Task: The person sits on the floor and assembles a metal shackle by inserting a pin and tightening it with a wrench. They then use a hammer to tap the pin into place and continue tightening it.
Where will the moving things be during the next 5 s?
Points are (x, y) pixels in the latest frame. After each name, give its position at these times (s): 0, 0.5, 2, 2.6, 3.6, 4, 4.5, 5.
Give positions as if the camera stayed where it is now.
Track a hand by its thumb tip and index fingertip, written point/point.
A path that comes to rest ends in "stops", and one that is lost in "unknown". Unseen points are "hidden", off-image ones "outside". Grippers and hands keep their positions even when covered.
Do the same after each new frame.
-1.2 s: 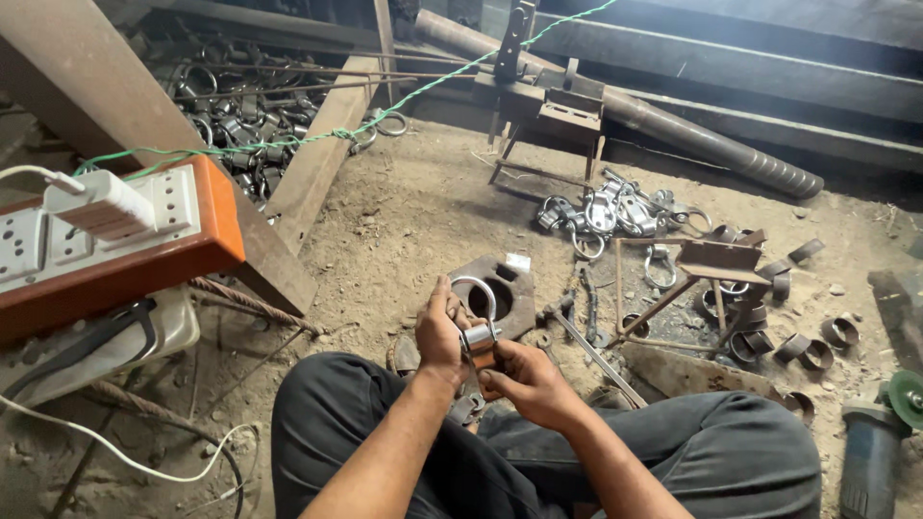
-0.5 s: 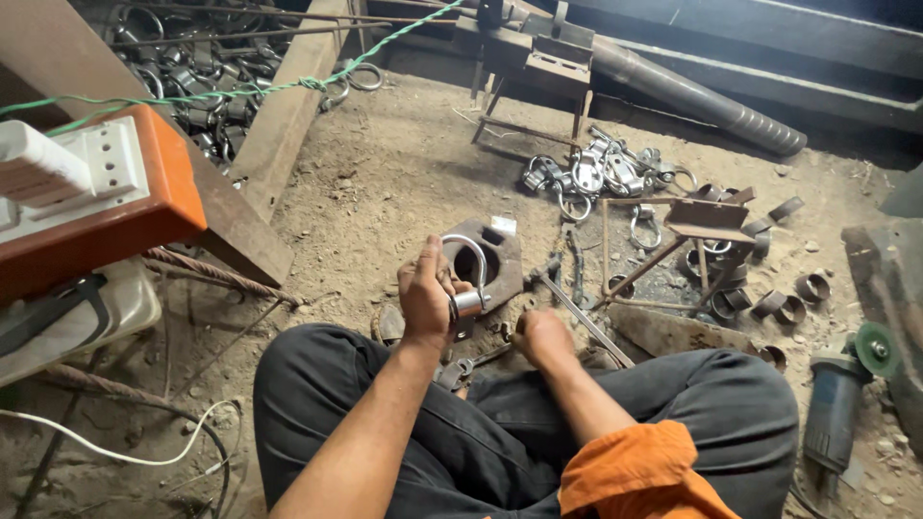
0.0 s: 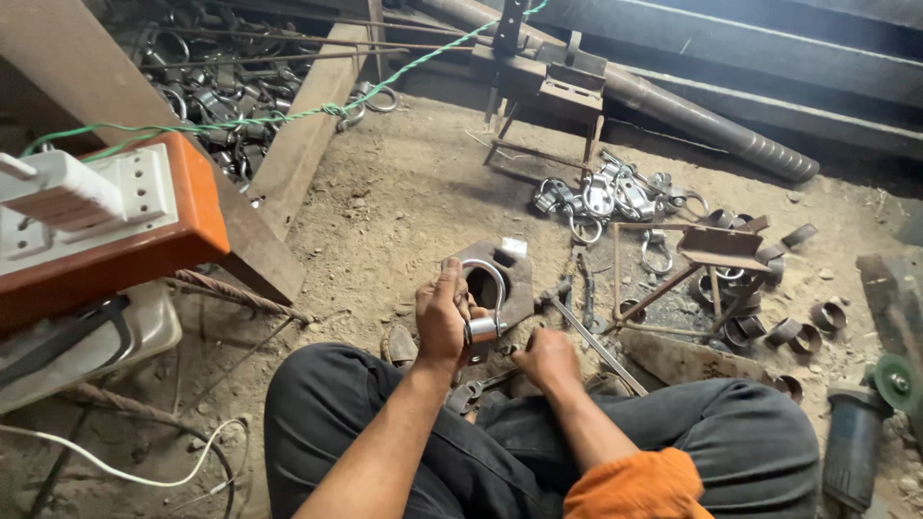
shiny steel shackle with sleeve and pin: (483, 314) (485, 334) (489, 339) (488, 338) (489, 338) (493, 338) (494, 329) (489, 328)
left hand: (449, 262)/(458, 295) (458, 277)/(459, 313) (463, 279)/(460, 317) (460, 279)/(460, 315) (460, 279)/(461, 315) (466, 280)/(466, 316) (466, 272)/(466, 309) (460, 273)/(460, 308)
right hand: (516, 356)/(532, 351) (513, 355)/(513, 341) (514, 352)/(512, 351) (511, 360)/(511, 347) (545, 336)/(522, 364) (524, 355)/(517, 353) (561, 339)/(559, 330) (521, 379)/(511, 368)

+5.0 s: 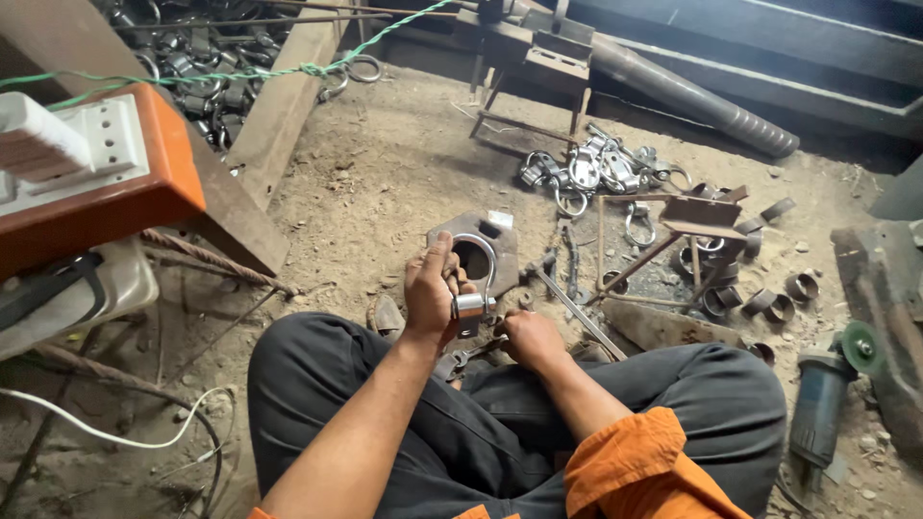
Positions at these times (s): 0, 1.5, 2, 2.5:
shiny steel shackle with sleeve and pin: (472, 290) (445, 284) (450, 300) (441, 289)
small steel wrench: (482, 349) (517, 330) (515, 354) (493, 341)
small metal nut: (490, 303) (466, 294) hidden hidden
left hand: (442, 235)/(442, 270) (413, 231)/(413, 265) (438, 238)/(427, 277) (409, 231)/(414, 265)
right hand: (505, 345)/(495, 335) (515, 325)/(505, 304) (503, 343)/(489, 314) (488, 339)/(479, 315)

